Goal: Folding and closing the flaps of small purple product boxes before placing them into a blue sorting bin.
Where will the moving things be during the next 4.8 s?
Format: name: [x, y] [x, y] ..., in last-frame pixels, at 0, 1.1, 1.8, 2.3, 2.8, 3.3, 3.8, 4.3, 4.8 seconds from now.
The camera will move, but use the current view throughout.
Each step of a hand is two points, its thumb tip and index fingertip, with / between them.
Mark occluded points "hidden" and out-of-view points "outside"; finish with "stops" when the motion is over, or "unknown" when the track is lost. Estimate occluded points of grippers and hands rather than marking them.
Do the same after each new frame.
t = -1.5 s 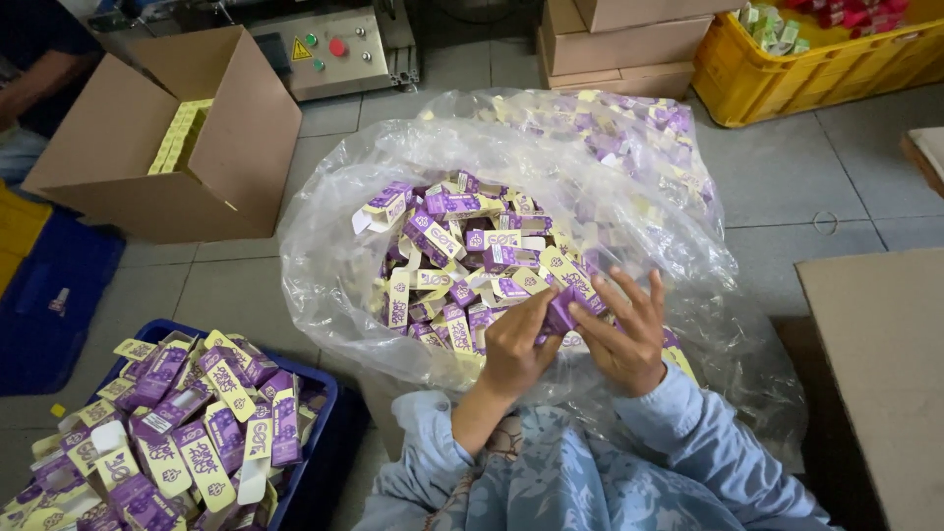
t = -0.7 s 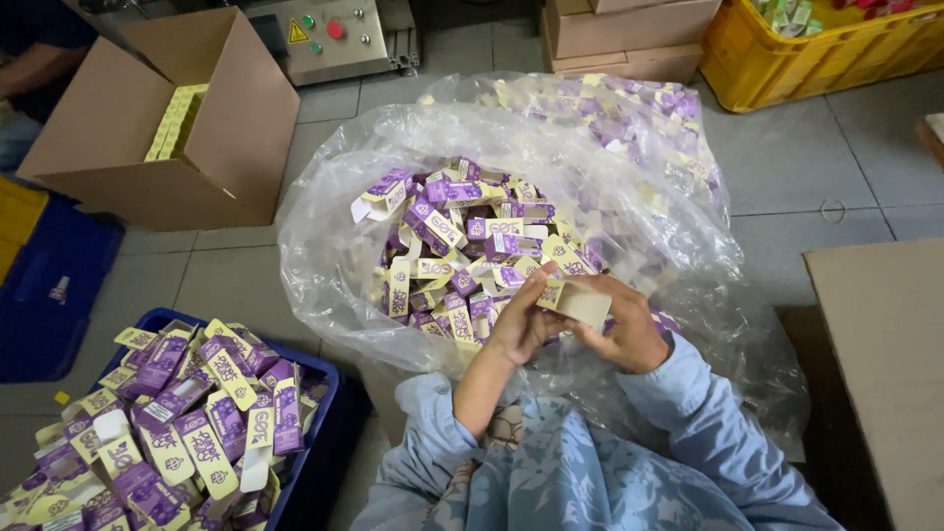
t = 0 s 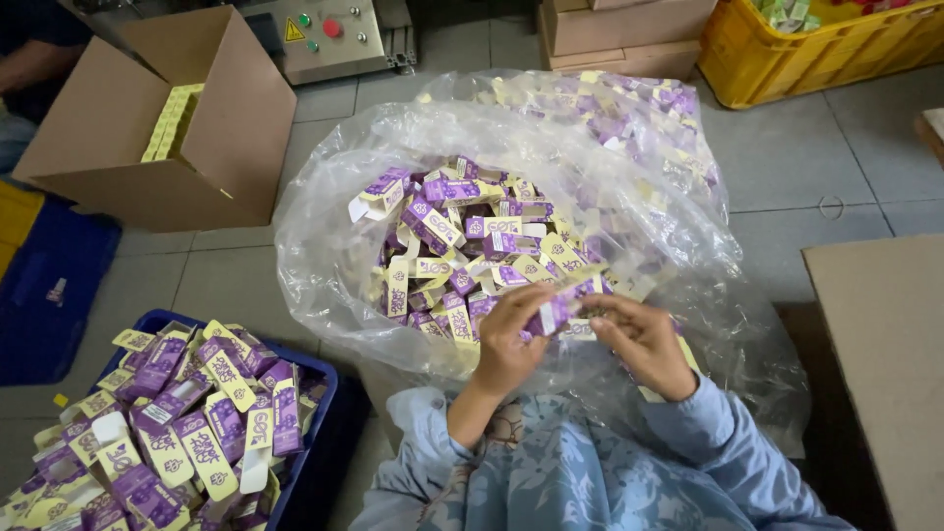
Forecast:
small purple and yellow product box: [563, 305] [514, 245] [482, 206] stops
small purple and yellow product box: hidden hidden [657, 339] [606, 333] [553, 296] [558, 314] [564, 301] [530, 308] [539, 288]
left hand: [561, 314]/[551, 290] [492, 223]/[470, 204] [512, 294]/[464, 249] [629, 358]/[616, 348] [585, 315]/[526, 266] [561, 342]/[540, 264] [569, 338]/[546, 286] [558, 316]/[493, 268] [558, 312]/[527, 273]
right hand: [594, 323]/[586, 302] [644, 338]/[587, 273] [656, 374]/[701, 349] [600, 376]/[611, 364] [559, 336]/[570, 333] [589, 329]/[570, 293] [549, 315]/[574, 265] [556, 321]/[554, 288] [549, 328]/[556, 290]

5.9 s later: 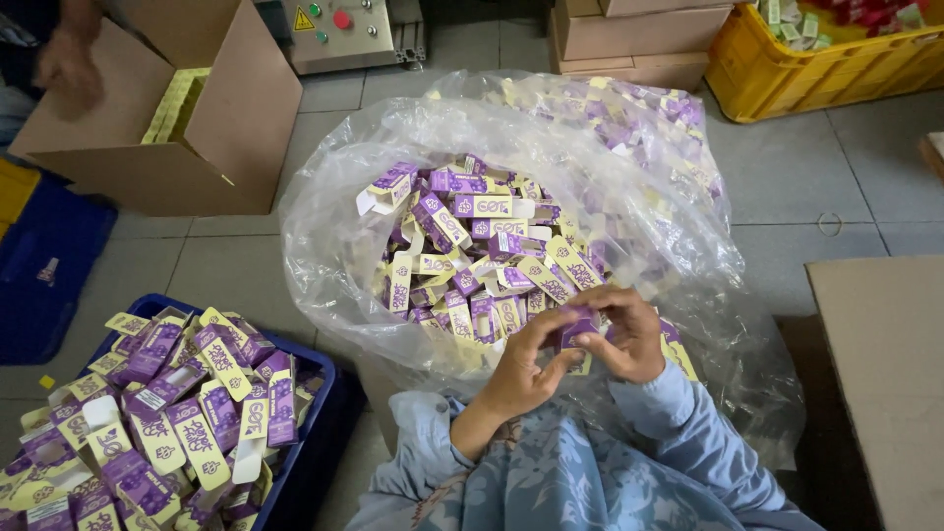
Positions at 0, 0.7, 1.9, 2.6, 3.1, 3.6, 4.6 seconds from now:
small purple and yellow product box: [580, 330] [556, 317] [555, 309] [557, 308] [565, 306] [562, 302] [572, 308]
left hand: [582, 353]/[578, 313] [558, 333]/[551, 305] [544, 314]/[557, 293] [562, 314]/[577, 306] [561, 317]/[577, 303] [573, 327]/[581, 313] [531, 277]/[544, 284]
right hand: [575, 335]/[589, 306] [571, 321]/[568, 308] [567, 319]/[565, 309] [579, 327]/[580, 320] [571, 321]/[581, 320] [568, 331]/[579, 306] [576, 312]/[574, 299]

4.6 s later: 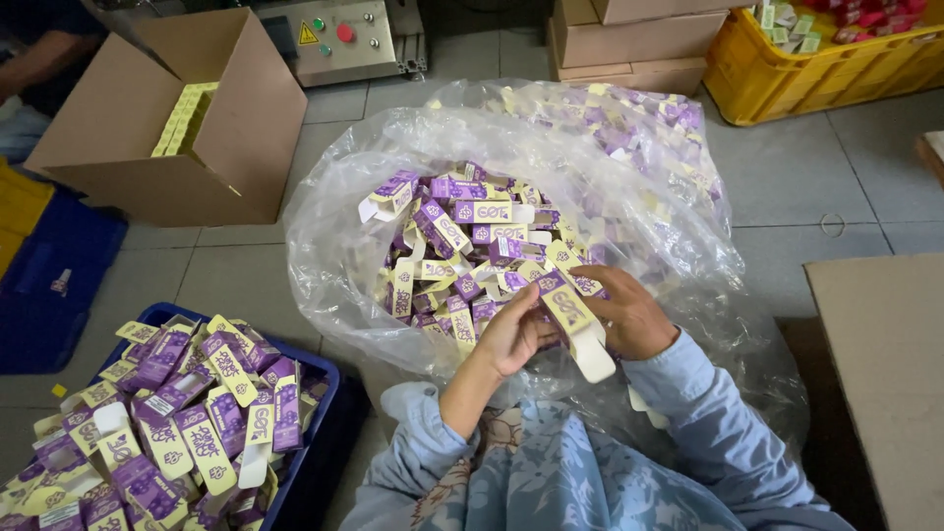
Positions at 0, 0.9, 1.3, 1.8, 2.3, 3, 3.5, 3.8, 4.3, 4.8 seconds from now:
small purple and yellow product box: [571, 314] [609, 295] [606, 294] [420, 276] [423, 288] stops
small purple and yellow product box: hidden hidden hidden [646, 355] [654, 352] [659, 357] [580, 335] [542, 317] [555, 303] [541, 322]
left hand: [530, 284]/[542, 291] [563, 315]/[558, 290] [598, 344]/[572, 293] [455, 287]/[374, 252] [503, 318]/[479, 285] [566, 341]/[557, 313] [592, 364]/[593, 293] [570, 350]/[560, 303] [578, 324]/[531, 274] [542, 347]/[546, 325]
right hand: [574, 318]/[571, 305] [603, 300]/[563, 290] [614, 290]/[572, 287] [642, 361]/[682, 337] [657, 374]/[690, 345] [662, 361]/[688, 336] [598, 334]/[594, 318] [542, 378]/[551, 312] [557, 323]/[559, 313] [579, 343]/[588, 290]

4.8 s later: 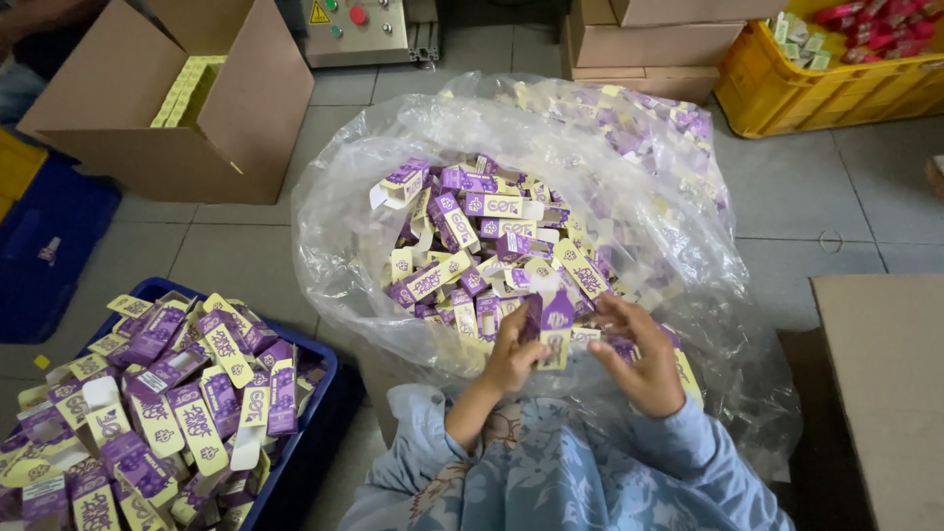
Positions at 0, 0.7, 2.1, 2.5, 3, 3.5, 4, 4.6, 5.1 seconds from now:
small purple and yellow product box: [552, 320] [575, 336] [575, 317] [564, 311] [558, 305] [553, 298] [555, 295] [558, 305] [553, 314]
left hand: [551, 345]/[557, 324] [587, 364]/[574, 307] [575, 334]/[574, 321] [558, 316]/[559, 290] [556, 308]/[568, 301] [566, 316]/[575, 310] [571, 324]/[588, 315] [561, 314]/[570, 301] [559, 312]/[534, 275]
right hand: [590, 344]/[603, 291] [580, 346]/[590, 312] [588, 323]/[592, 315] [563, 325]/[567, 302] [575, 327]/[573, 320] [580, 330]/[577, 328] [579, 330]/[595, 309] [579, 327]/[577, 325] [572, 363]/[582, 282]

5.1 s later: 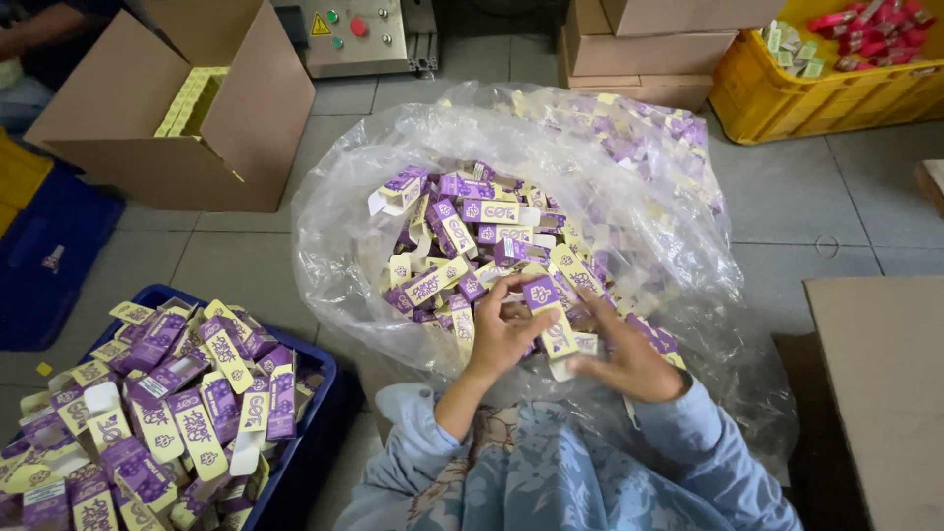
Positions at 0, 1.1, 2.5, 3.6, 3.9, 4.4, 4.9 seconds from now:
small purple and yellow product box: [550, 317] [485, 206] stops
small purple and yellow product box: hidden [643, 357] [568, 336] [560, 311] [561, 315] [555, 303] [572, 332]
left hand: [556, 315]/[530, 279] [492, 340]/[455, 306] [566, 335]/[562, 356] [573, 347]/[566, 315] [580, 319]/[563, 322] [587, 323]/[555, 278] [577, 371]/[575, 325]
right hand: [569, 366]/[578, 286] [631, 400]/[677, 361] [576, 389]/[600, 343] [554, 383]/[570, 314] [560, 351]/[568, 356] [560, 344]/[575, 308] [575, 332]/[576, 289]

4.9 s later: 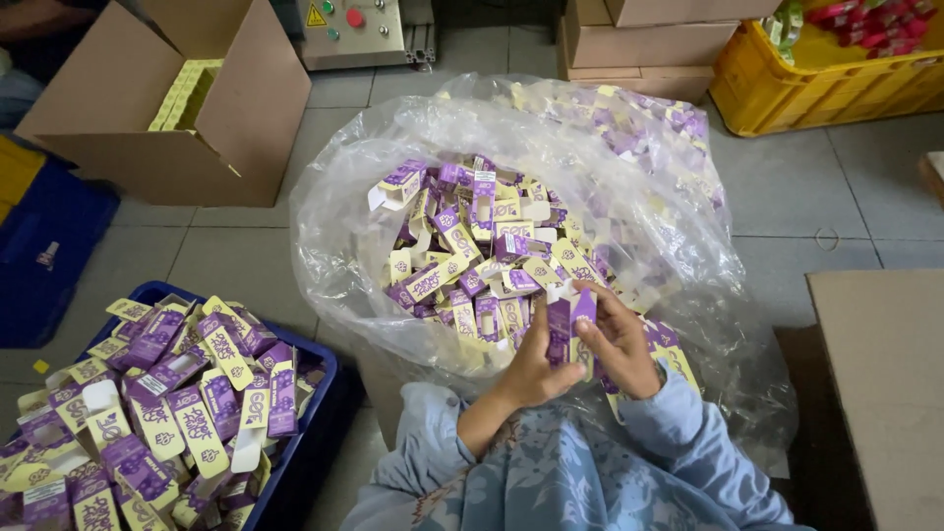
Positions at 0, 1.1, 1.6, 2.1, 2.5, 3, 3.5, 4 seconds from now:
small purple and yellow product box: [571, 327] [588, 348] [582, 334] [579, 323] [559, 303] [550, 304] [543, 295] [554, 309]
left hand: [577, 367]/[574, 320] [589, 372]/[579, 315] [587, 358]/[579, 323] [569, 336]/[574, 328] [547, 308]/[549, 278] [555, 300]/[561, 282] [550, 301]/[559, 286] [553, 306]/[563, 292]
right hand: [574, 327]/[575, 284] [578, 348]/[593, 318] [573, 342]/[584, 315] [582, 336]/[591, 329] [561, 318]/[574, 297] [556, 319]/[563, 299] [560, 317]/[560, 303] [577, 308]/[563, 306]

